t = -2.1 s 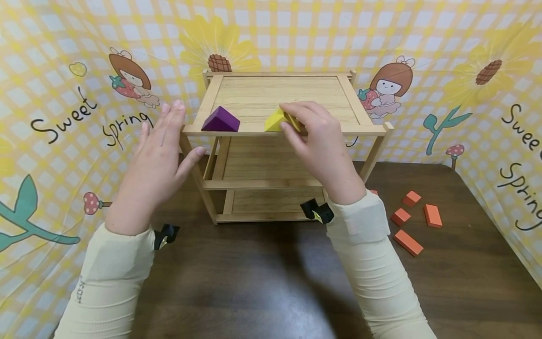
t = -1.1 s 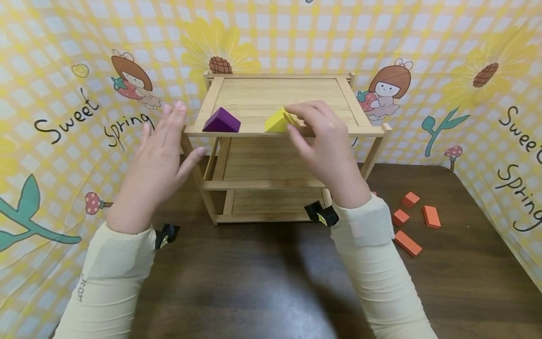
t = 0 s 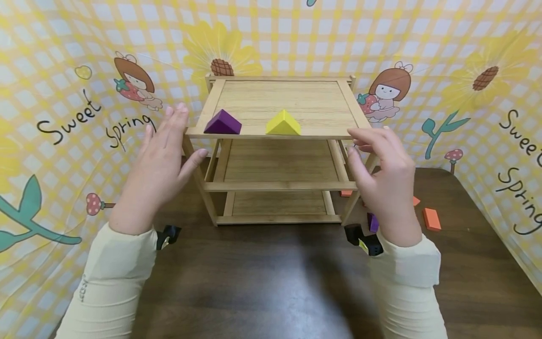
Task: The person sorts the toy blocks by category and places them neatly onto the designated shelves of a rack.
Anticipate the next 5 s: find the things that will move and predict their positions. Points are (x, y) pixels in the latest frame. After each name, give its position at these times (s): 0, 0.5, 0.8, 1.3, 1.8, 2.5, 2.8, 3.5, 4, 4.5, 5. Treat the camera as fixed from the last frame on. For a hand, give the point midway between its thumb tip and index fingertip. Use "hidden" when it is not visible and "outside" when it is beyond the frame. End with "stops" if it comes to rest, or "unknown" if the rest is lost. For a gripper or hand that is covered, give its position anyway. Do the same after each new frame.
right hand: (340, 140) (367, 155) (373, 167) (371, 183) (370, 196) (367, 209) (366, 214) stops

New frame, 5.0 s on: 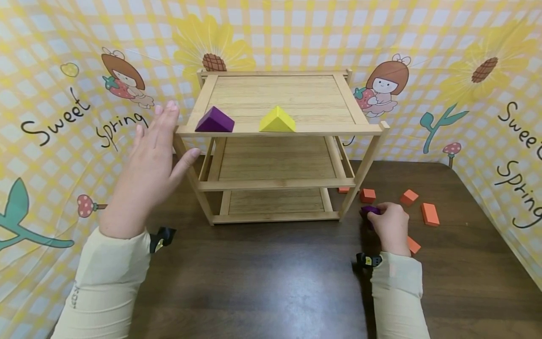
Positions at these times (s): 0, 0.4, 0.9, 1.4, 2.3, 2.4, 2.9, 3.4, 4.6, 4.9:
purple triangular block: (370, 212) (372, 207) (373, 199) (373, 195) (380, 184) (382, 182) (387, 176) (387, 166) (368, 124) (361, 119)
right hand: (361, 210) (363, 205) (365, 196) (367, 193) (377, 181) (379, 180) (383, 174) (388, 166) (368, 123) (361, 116)

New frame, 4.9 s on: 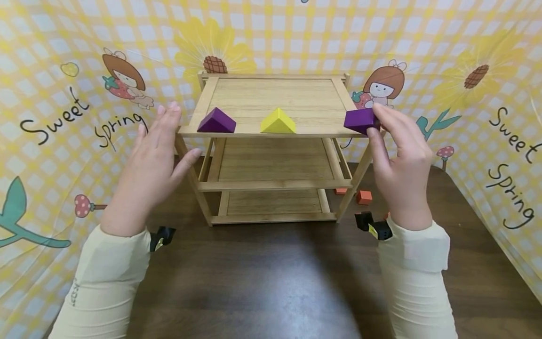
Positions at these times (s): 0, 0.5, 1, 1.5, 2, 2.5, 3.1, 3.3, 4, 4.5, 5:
purple triangular block: (361, 121) (350, 119) (342, 121) stops
right hand: (360, 118) (348, 114) (340, 116) (335, 117) (334, 117) (335, 117) (345, 120) (351, 126) (378, 150) (369, 162) (361, 171)

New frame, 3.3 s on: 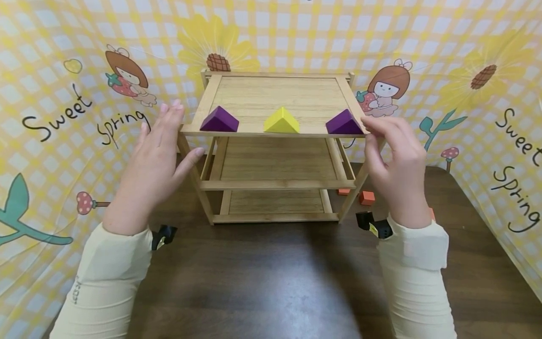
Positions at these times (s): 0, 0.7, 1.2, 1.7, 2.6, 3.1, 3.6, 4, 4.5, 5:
right hand: (356, 127) (383, 151) (373, 163) (365, 172) (360, 190) (359, 194) stops

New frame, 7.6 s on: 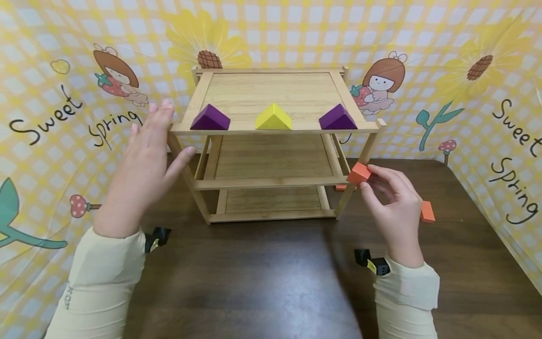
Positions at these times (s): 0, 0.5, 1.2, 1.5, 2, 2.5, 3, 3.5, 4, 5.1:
orange cube block: (359, 174) (341, 176) (310, 175) (294, 175) (274, 173) (252, 172) (234, 173) (220, 173) (213, 175) (213, 177)
right hand: (355, 175) (337, 177) (307, 176) (291, 176) (270, 172) (250, 172) (232, 173) (219, 172) (213, 174) (212, 176)

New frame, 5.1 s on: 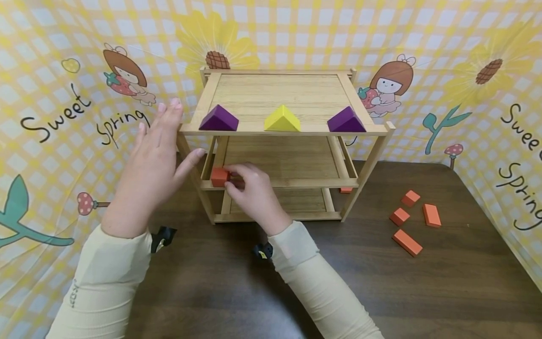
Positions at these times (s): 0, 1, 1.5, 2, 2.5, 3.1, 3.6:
right hand: (218, 176) (248, 174) (285, 173) (326, 172) (358, 172) (378, 179) (384, 192)

